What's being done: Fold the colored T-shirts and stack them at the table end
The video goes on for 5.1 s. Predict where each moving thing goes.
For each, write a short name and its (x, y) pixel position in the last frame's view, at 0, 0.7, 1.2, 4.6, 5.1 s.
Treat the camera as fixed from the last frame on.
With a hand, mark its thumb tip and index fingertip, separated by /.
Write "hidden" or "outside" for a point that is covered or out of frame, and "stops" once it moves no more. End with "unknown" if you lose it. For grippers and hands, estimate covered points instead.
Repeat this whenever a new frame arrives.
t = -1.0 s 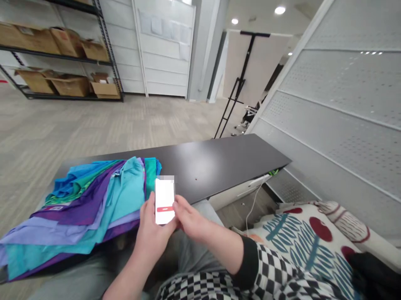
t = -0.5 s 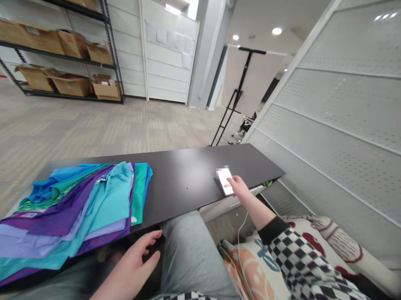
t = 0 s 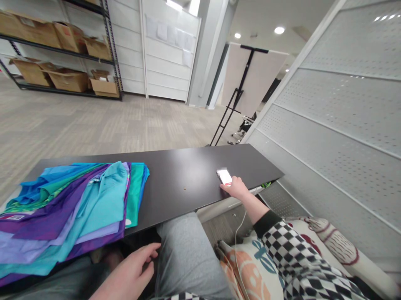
smartphone: (225, 177) (243, 170) (246, 168) (251, 170) (251, 170)
left hand: (152, 262)/(160, 246) (154, 267)/(162, 251) (159, 260)/(168, 250) unknown
right hand: (222, 185)/(231, 181) (243, 175)/(251, 171) (238, 172)/(240, 165) (194, 247)/(196, 226) (194, 245)/(196, 226)

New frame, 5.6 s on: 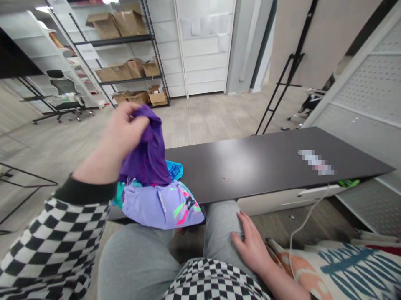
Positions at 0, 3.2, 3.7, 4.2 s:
dark purple T-shirt: (147, 154) (152, 181) stops
lavender T-shirt: (160, 205) (189, 239) (146, 182) (155, 187)
pile of turquoise and green T-shirts: (128, 190) (128, 190) (128, 190) (147, 170)
left hand: (148, 120)/(147, 116) (180, 243)/(176, 248) (126, 174)/(102, 167) (146, 179)/(137, 174)
right hand: (235, 231)/(237, 214) (227, 176)/(224, 170) (228, 176)/(225, 171) (159, 184)/(168, 164)

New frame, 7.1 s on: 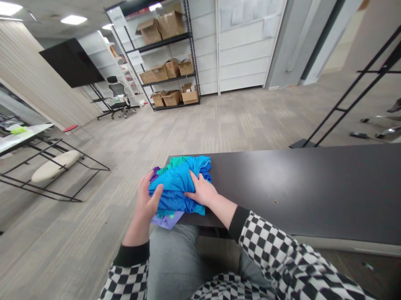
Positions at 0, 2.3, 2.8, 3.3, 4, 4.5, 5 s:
royal blue marathon T-shirt: (175, 190) (259, 197) (251, 193) (288, 196) (271, 222) (289, 242) (320, 260)
pile of turquoise and green T-shirts: (182, 169) (181, 190) (182, 187) (184, 183) (180, 195) stops
left hand: (164, 188)/(156, 174) (182, 180)/(179, 177) unknown
right hand: (184, 196)/(190, 171) (306, 197)/(304, 199) (265, 205)/(265, 192) (344, 205)/(335, 205) (303, 254)/(305, 254) (362, 288)/(347, 284) outside

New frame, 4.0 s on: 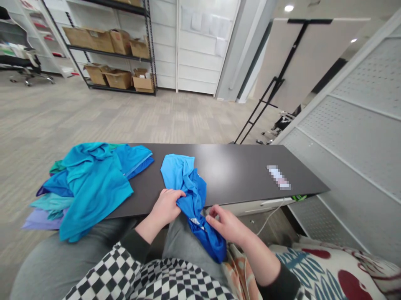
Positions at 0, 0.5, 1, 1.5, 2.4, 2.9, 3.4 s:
royal blue marathon T-shirt: (191, 198) (198, 210) (209, 216) (195, 206) (179, 202) (205, 212) (194, 209)
left hand: (180, 203)/(186, 199) (183, 214)/(189, 212) (150, 190)/(151, 184) (195, 221)/(200, 213) (149, 194)/(151, 191) (146, 187)/(143, 165) (133, 167)/(124, 176)
right hand: (207, 217)/(209, 218) (230, 228)/(226, 229) (268, 199)/(263, 204) (238, 205)/(234, 203) (215, 211)/(214, 215) (278, 182)/(272, 180) (275, 177)/(268, 173)

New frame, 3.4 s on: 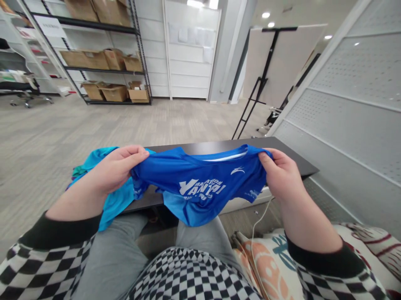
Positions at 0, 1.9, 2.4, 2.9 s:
royal blue marathon T-shirt: (200, 183) (286, 151) (205, 147) (188, 147)
right hand: (259, 153)/(256, 153) outside outside (235, 119)/(233, 112)

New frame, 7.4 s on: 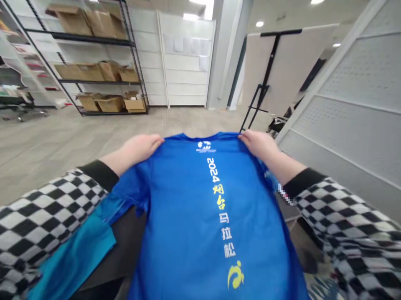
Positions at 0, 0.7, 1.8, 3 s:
royal blue marathon T-shirt: (213, 212) (203, 208) (202, 219) (205, 218)
left hand: (163, 142)/(160, 144) (177, 164)/(176, 164) (168, 199)/(163, 185) (207, 182)/(206, 176)
right hand: (238, 137)/(244, 140) (217, 157)/(220, 154) (251, 176)/(251, 173) (251, 184)/(250, 179)

